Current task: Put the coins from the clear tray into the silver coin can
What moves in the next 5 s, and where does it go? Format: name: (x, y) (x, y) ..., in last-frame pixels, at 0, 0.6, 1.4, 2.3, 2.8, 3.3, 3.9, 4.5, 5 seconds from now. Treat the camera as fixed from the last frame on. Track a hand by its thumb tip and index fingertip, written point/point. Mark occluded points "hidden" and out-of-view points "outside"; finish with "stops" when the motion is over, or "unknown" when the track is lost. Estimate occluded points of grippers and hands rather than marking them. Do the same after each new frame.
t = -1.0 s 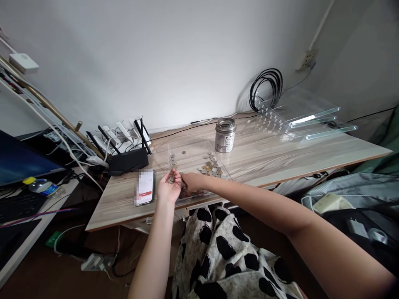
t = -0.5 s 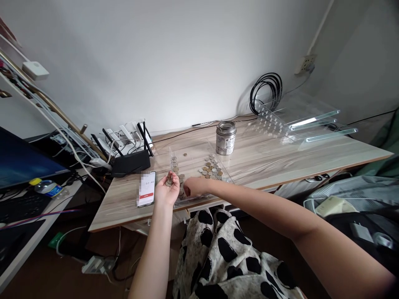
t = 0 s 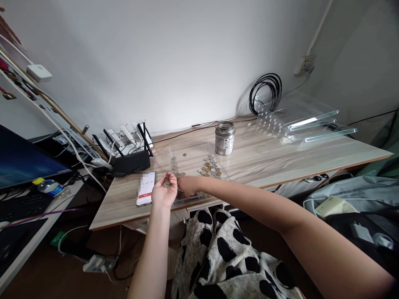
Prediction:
handful of mixed coins: (166, 183) (163, 184) (177, 183) (175, 186) (176, 186) (189, 179) (193, 177) (192, 172) (194, 177)
left hand: (166, 178)/(168, 173) (162, 179)/(163, 175) (174, 180)/(173, 177) (174, 182)/(174, 180) (175, 183)/(174, 180) (187, 173)/(187, 171) (193, 169)/(195, 171) (197, 168)/(196, 171) (197, 171)/(196, 169)
right hand: (186, 196)/(183, 194) (188, 198)/(186, 199) (181, 169)/(176, 168) (200, 196)/(189, 193) (201, 196)/(198, 196) (192, 173)/(196, 178) (226, 126)/(225, 125) (195, 169)/(195, 173) (226, 122)/(223, 122)

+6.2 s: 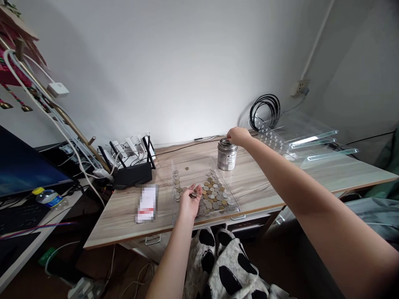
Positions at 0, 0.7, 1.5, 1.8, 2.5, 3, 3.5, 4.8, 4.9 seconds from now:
handful of mixed coins: (193, 195) (196, 196) (193, 194) (194, 195) (197, 191) (197, 191) (195, 191) (192, 167) (192, 164)
left hand: (193, 190)/(193, 186) (197, 186)/(199, 184) (191, 186)/(195, 183) (195, 191)/(196, 184) (196, 187)/(197, 182) (197, 191)/(197, 184) (194, 187)/(196, 183) (197, 162)/(198, 160) (196, 158)/(198, 158)
right hand: (229, 140)/(228, 141) (201, 171)/(201, 174) (203, 177)/(198, 175) (211, 154)/(208, 154) (208, 156)/(207, 157) (221, 139)/(220, 139) (220, 144)/(218, 144) (194, 164)/(194, 167) (194, 163)/(193, 164)

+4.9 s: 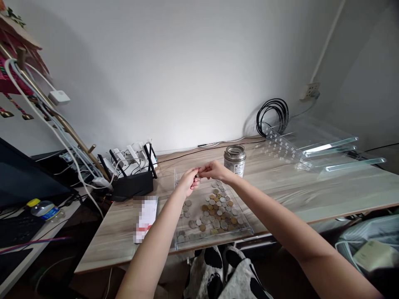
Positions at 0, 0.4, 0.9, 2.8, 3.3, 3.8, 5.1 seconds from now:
left hand: (200, 169)/(203, 169) (193, 172)/(196, 169) (189, 174)/(192, 170) (194, 174)/(196, 170) (195, 174)/(197, 171) (194, 174)/(196, 171) (201, 173)/(202, 178)
right hand: (198, 176)/(197, 176) (233, 150)/(231, 149) (230, 143)/(227, 140) unknown

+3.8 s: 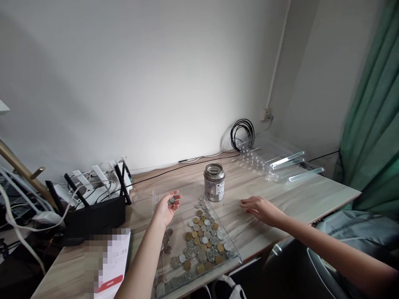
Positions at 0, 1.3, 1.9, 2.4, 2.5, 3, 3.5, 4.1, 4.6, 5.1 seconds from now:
left hand: (175, 196)/(177, 192) (182, 195)/(184, 200) (181, 203)/(183, 197) (177, 193)/(180, 195) (177, 193)/(179, 196) (178, 192)/(183, 198) (177, 195)/(181, 194) (177, 189)/(190, 192) (183, 196)/(188, 197) (182, 203)/(183, 199)
right hand: (247, 207)/(241, 207) (201, 168)/(198, 167) (215, 168)/(212, 168) (179, 206)/(179, 207) (178, 204)/(179, 205) (178, 205)/(177, 206) (217, 167)/(215, 168) (192, 185)/(190, 188) (213, 167)/(213, 167) unknown

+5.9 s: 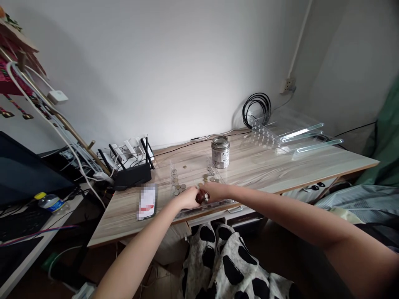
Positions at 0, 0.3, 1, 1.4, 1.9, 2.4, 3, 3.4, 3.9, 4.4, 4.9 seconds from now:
small bunch of mixed coins: hidden hidden (194, 177) (190, 166) (188, 165) (194, 169) (195, 170) (195, 168) (193, 169) (193, 168) hidden
left hand: (200, 205)/(202, 202) (200, 207)/(204, 204) (194, 172)/(198, 171) (190, 165)/(192, 161) (188, 156)/(191, 156) (194, 162)/(199, 163) (195, 166)/(196, 162) (195, 168)/(196, 162) (194, 165)/(195, 160) (188, 158)/(196, 160) (187, 155)/(197, 157)
right hand: (208, 202)/(203, 197) (214, 202)/(208, 201) (193, 174)/(195, 177) (217, 137)/(217, 138) (201, 146)/(201, 149) (196, 163)/(197, 164) (221, 139)/(221, 139) (221, 137)/(219, 136) (208, 147)/(206, 149) (220, 138)/(219, 138) (202, 155)/(197, 158)

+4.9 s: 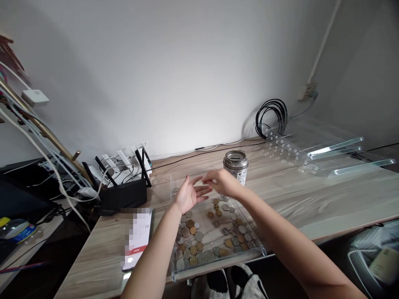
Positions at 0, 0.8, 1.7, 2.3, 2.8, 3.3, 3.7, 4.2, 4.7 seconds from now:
handful of gold and silver coins: hidden hidden hidden hidden hidden (192, 235) (172, 230) (174, 232) (163, 234)
left hand: (191, 175)/(204, 179) (193, 223)/(193, 217) (200, 254)/(202, 234) (201, 259)/(205, 256) (197, 258)/(199, 258) (200, 250)/(199, 247) (171, 220)/(171, 226) (172, 224)/(171, 223) (159, 227)/(162, 224)
right hand: (212, 177)/(206, 180) (209, 230)/(202, 209) (228, 252)/(222, 251) (227, 256)/(220, 254) (225, 255)/(208, 254) (219, 256)/(209, 250) (212, 259)/(206, 255) (186, 218)/(186, 215) (188, 262)/(186, 257)

